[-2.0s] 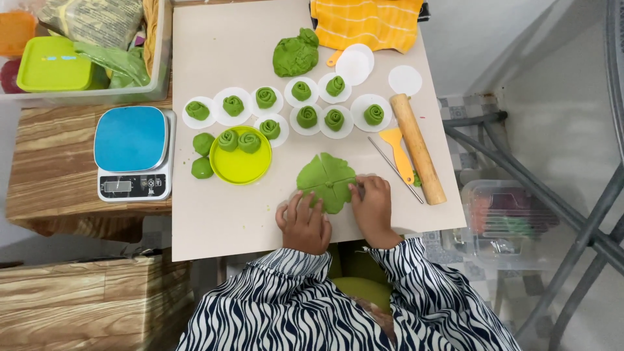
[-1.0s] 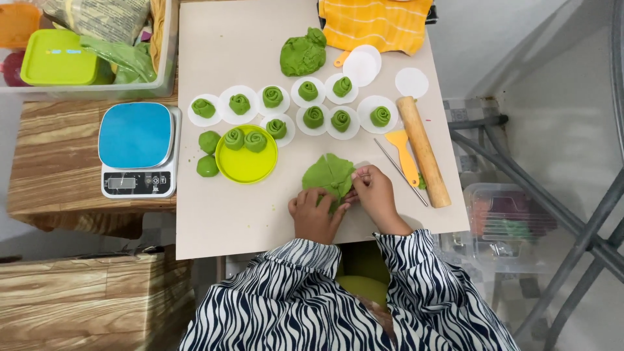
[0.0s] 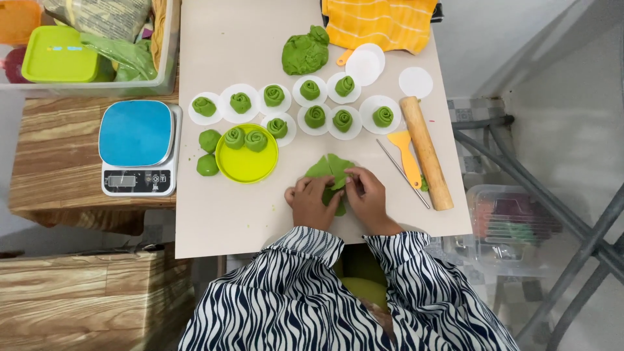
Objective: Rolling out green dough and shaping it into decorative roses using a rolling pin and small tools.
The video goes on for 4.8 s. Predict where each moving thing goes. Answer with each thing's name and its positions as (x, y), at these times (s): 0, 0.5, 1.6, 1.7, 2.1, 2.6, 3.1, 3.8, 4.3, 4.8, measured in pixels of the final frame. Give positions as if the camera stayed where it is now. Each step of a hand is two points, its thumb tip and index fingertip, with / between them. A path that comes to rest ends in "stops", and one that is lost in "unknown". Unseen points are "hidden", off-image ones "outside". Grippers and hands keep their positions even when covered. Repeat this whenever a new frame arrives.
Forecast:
right hand: (349, 178)/(344, 172) (349, 180)/(345, 173) (337, 192)/(336, 174) (337, 192)/(335, 174) (336, 190)/(338, 182) (345, 186)/(337, 182) (341, 194)/(340, 182) (342, 183)/(341, 180) (342, 188)/(339, 179) (351, 185)/(342, 178)

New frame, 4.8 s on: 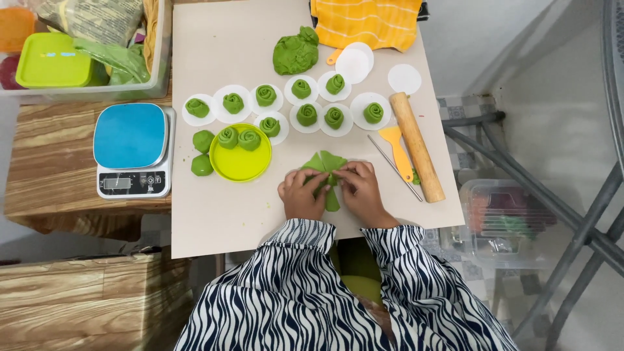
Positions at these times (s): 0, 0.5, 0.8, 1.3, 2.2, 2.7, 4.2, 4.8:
left hand: (327, 186)/(327, 176) (325, 185)/(325, 178) (326, 186)/(324, 179) (326, 188)/(325, 178) (313, 178)/(316, 169) (328, 163)/(336, 157) (323, 171)/(330, 166) (324, 179)/(325, 173)
right hand: (343, 179)/(334, 172) (334, 186)/(331, 173) (337, 184)/(333, 173) (333, 185)/(332, 175) (339, 169)/(343, 159) (343, 164)/(341, 162) (338, 180)/(336, 172) (334, 189)/(339, 187)

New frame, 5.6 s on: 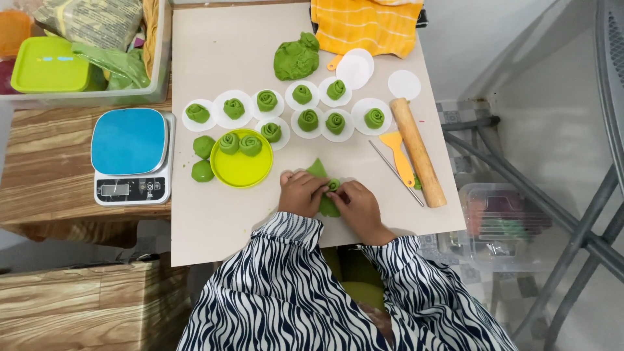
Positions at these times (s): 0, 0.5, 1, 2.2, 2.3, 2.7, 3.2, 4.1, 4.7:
right hand: (332, 193)/(338, 195) (332, 194)/(343, 186) (327, 191)/(338, 180) (335, 191)/(338, 184) (336, 191)/(339, 184) (348, 196)/(344, 189) (349, 193)/(342, 194) (356, 189)/(346, 193) (344, 190)/(338, 197)

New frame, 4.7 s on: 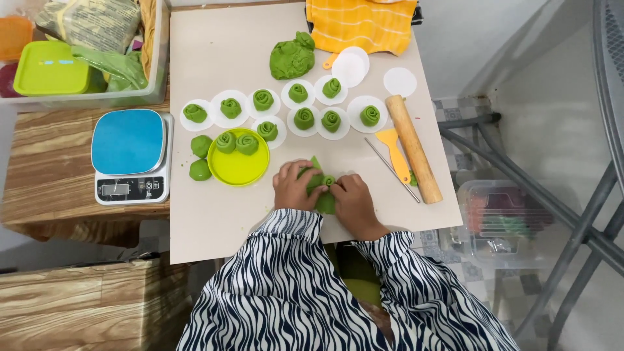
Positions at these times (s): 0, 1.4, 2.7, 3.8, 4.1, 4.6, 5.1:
right hand: (339, 187)/(333, 194) (332, 185)/(334, 178) (330, 187)/(334, 178) (331, 183)/(330, 175) stops

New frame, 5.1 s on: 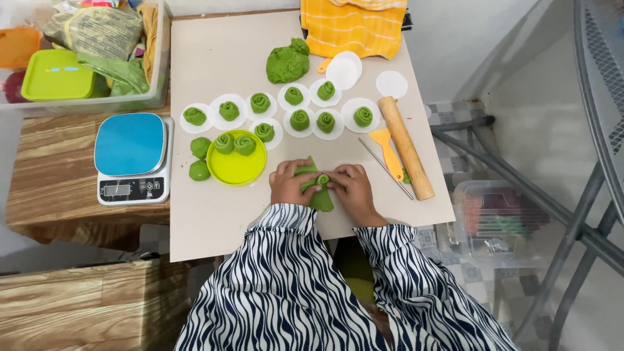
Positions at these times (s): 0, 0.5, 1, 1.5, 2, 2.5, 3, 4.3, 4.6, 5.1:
thin metal tweezers: (385, 169) (385, 169) (385, 169) (385, 169) (385, 169) (385, 169) (385, 169) (313, 195) stops
left hand: (319, 187)/(319, 176) (320, 188)/(319, 175) (318, 188)/(319, 175) (309, 179)/(314, 164) (298, 206)/(297, 196) (305, 210)/(305, 198) (306, 204)/(307, 199) (288, 200)/(287, 183) (307, 206)/(307, 187) (307, 202)/(308, 184)
right hand: (329, 182)/(325, 173) (327, 181)/(325, 171) (335, 181)/(328, 175) (348, 178)/(336, 167) (317, 220)/(325, 201) (316, 210)/(322, 204) (318, 204)/(320, 201) (329, 199)/(323, 196) (329, 199)/(324, 197) (335, 199)/(323, 195)

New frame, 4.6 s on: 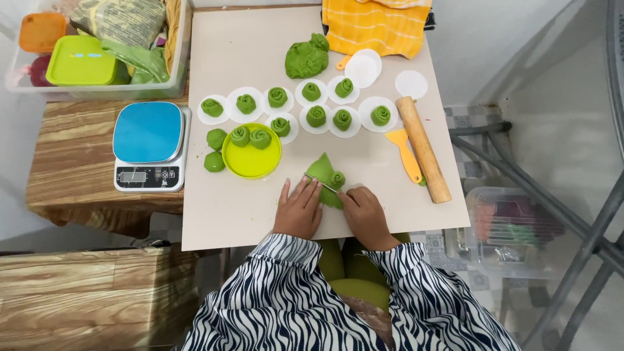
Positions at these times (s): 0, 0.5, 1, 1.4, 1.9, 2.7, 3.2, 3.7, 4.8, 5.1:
thin metal tweezers: (328, 186) (329, 189) (328, 192) (328, 192) (327, 194) (324, 196) (321, 197) stops
left hand: (320, 203)/(322, 184) (321, 199)/(323, 181) (324, 202)/(325, 183) (321, 200)/(323, 184) (319, 202)/(320, 188) (318, 201)/(318, 190) (318, 203)/(317, 191) (316, 206)/(316, 192) stops
right hand: (344, 197)/(339, 195) (349, 198)/(338, 193) (342, 198)/(335, 196) (343, 197)/(339, 192) (340, 201)/(335, 199) (347, 204)/(334, 200) (344, 209)/(334, 206) (348, 210)/(333, 205) (343, 212)/(335, 208) (343, 213)/(335, 210)

